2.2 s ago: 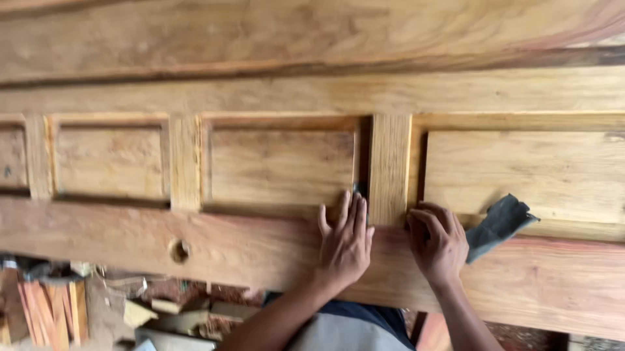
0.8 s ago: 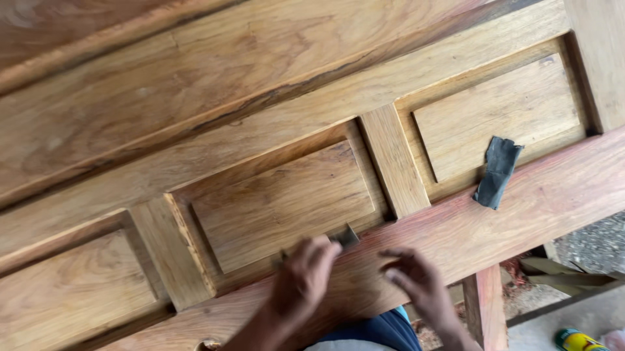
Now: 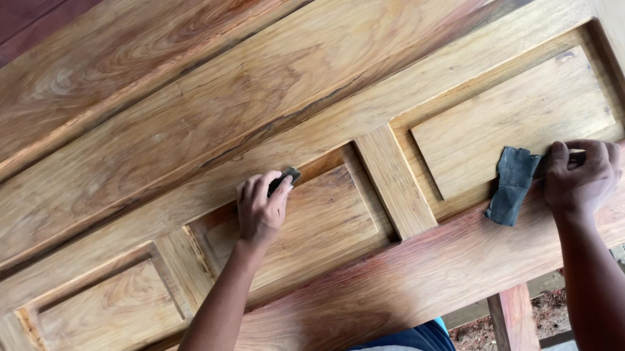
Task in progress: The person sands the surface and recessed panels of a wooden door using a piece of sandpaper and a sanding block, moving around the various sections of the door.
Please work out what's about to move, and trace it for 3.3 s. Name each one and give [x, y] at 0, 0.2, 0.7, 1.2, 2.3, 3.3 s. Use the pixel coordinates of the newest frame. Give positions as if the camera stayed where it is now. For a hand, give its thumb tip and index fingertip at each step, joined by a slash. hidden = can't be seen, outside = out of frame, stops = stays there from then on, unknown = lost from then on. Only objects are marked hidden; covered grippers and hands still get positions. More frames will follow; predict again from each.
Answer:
small folded dark sandpaper: [280, 181] [281, 179] [301, 166] [306, 155] [348, 139] [346, 146]
left hand: [286, 183]/[291, 178] [287, 184]/[296, 172] [313, 174]/[318, 166] [320, 168]/[331, 151] [338, 144]/[337, 151] [339, 140]/[338, 142]

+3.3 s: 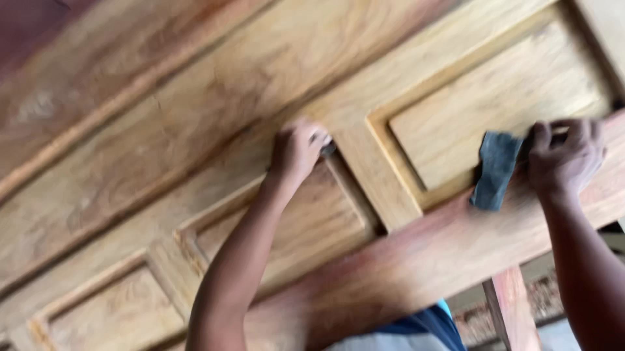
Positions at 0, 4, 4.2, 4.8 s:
small folded dark sandpaper: [326, 149] [211, 219] [290, 180] [240, 246]
left hand: [319, 143]/[317, 146] [239, 215]/[242, 207] [309, 185]/[308, 172] [249, 252]/[253, 247]
right hand: [541, 129]/[551, 131] [548, 142]/[550, 148] [566, 129]/[559, 140] [571, 126]/[576, 132]

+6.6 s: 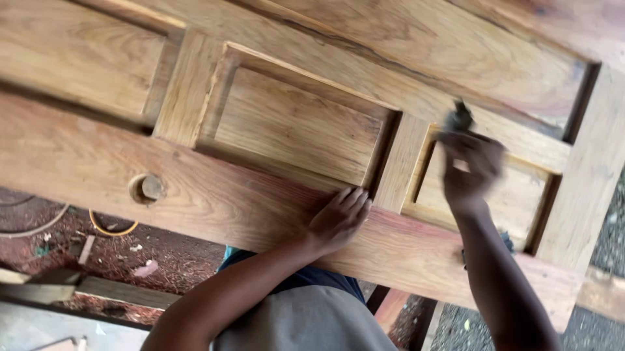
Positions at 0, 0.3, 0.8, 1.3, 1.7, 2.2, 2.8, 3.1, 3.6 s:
small folded dark sandpaper: [458, 120] [373, 157] [377, 134] [378, 135] [392, 123] [403, 180] [395, 174] [444, 219] [338, 193]
left hand: [365, 217]/[369, 200] [315, 208]/[318, 196] [315, 203]/[318, 194] [314, 202]/[317, 195] [314, 203]/[317, 195] [318, 201]/[324, 190] [340, 207]/[344, 196] [259, 174]/[258, 168] [237, 161]/[235, 160]
right hand: [438, 143]/[434, 145] [380, 179]/[371, 180] [378, 172]/[371, 177] [380, 181]/[368, 184] [377, 160]/[377, 161] [357, 192]/[359, 187] [362, 192]/[364, 188] [403, 222]/[404, 215] [299, 190]/[293, 182]

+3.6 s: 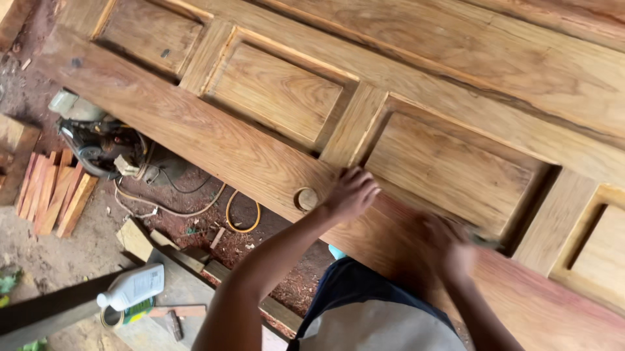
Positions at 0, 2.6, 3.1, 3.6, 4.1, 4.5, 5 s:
small folded dark sandpaper: [477, 239] outside outside outside outside [528, 228] [516, 207]
left hand: [380, 191]/[377, 190] [570, 255]/[532, 221] [555, 250]/[517, 221] [597, 188]/[549, 171] outside [544, 217]/[550, 221] [551, 174]/[550, 178]
right hand: [434, 228]/[428, 219] outside outside outside outside [582, 202]/[582, 195] outside

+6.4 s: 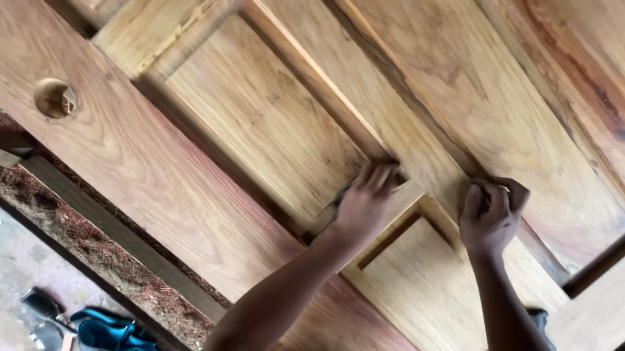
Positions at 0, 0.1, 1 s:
small folded dark sandpaper: [343, 197] [310, 230] [451, 344]
left hand: [389, 184]/[401, 173] [358, 214]/[367, 201] [376, 263]/[376, 255]
right hand: [482, 187]/[478, 187] [483, 189]/[480, 187] [456, 349]/[452, 344]

